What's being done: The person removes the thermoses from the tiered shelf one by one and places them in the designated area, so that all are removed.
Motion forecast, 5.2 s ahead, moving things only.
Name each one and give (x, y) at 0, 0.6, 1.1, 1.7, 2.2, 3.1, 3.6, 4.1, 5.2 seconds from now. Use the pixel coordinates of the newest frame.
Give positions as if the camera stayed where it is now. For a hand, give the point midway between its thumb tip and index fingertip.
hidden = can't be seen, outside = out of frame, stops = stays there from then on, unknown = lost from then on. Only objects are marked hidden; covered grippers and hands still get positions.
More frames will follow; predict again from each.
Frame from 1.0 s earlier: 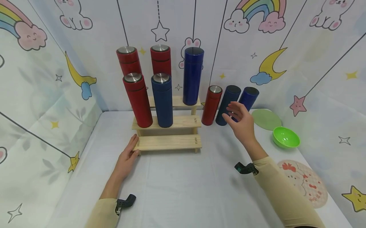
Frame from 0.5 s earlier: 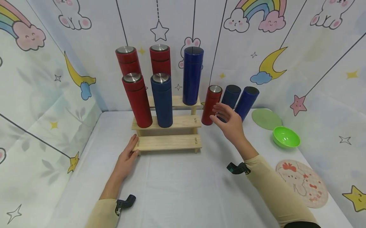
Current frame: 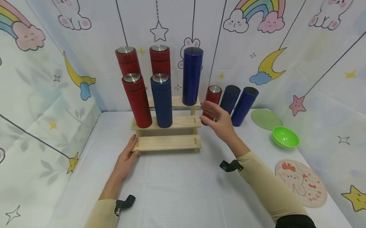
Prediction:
matte blue thermos with silver top: (162, 102) (162, 102) (162, 102) (162, 102) (162, 102) (162, 102) (162, 102) (168, 102) (194, 103)
right hand: (203, 109) (194, 109) (184, 108) (177, 107) (171, 106) (165, 105) (165, 105) (169, 105) (195, 106)

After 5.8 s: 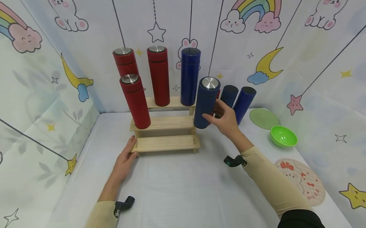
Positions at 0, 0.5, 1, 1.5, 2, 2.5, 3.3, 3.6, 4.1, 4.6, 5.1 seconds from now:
matte blue thermos with silver top: (206, 104) (213, 105) (215, 112) (213, 118) (212, 120) (212, 120) (210, 123) stops
right hand: (207, 108) (215, 108) (217, 114) (214, 120) (214, 122) (213, 122) (216, 119) (221, 110) (221, 93) (203, 78) (196, 75)

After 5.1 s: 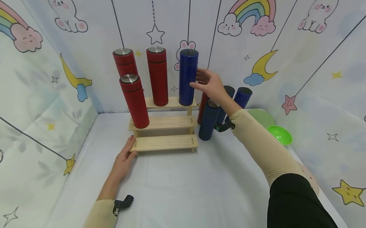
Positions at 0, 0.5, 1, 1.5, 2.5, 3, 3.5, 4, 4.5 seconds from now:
glossy royal blue thermos: (188, 78) (187, 78) (187, 78) (189, 79) (191, 85) (195, 93) (201, 101) (207, 109) (209, 114)
right hand: (194, 76) (190, 76) (190, 76) (190, 77) (193, 84) (197, 93) (204, 102) (210, 111) (213, 116)

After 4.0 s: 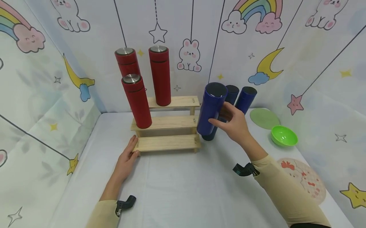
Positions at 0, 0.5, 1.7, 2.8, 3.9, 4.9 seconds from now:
glossy royal blue thermos: (210, 109) (212, 115) (232, 121) stops
right hand: (214, 111) (216, 116) (235, 122) (235, 120) (238, 118) (237, 98)

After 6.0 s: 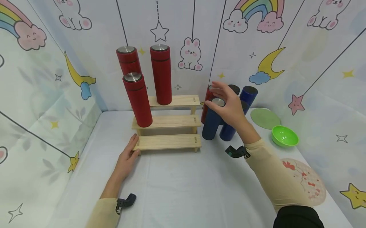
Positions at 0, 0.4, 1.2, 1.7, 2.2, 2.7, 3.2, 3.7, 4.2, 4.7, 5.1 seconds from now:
red thermos with silver top: (138, 101) (138, 101) (138, 101) (138, 101) (138, 101) (138, 101) (138, 101) (138, 101) (138, 100) (142, 102) (153, 102)
right hand: (210, 92) (200, 93) (175, 98) (165, 101) (161, 103) (158, 104) (151, 105) (144, 105) (141, 104) (144, 105) (154, 105)

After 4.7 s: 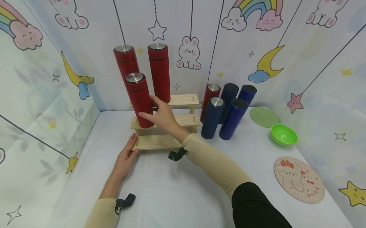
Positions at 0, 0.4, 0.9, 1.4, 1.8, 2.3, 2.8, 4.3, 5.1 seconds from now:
red thermos with silver top: (140, 101) (151, 101) (165, 102) (184, 103) (200, 101) (220, 98) (232, 98) (244, 92) (254, 92)
right hand: (142, 105) (152, 105) (166, 106) (185, 108) (201, 107) (220, 103) (232, 102) (245, 95) (252, 96)

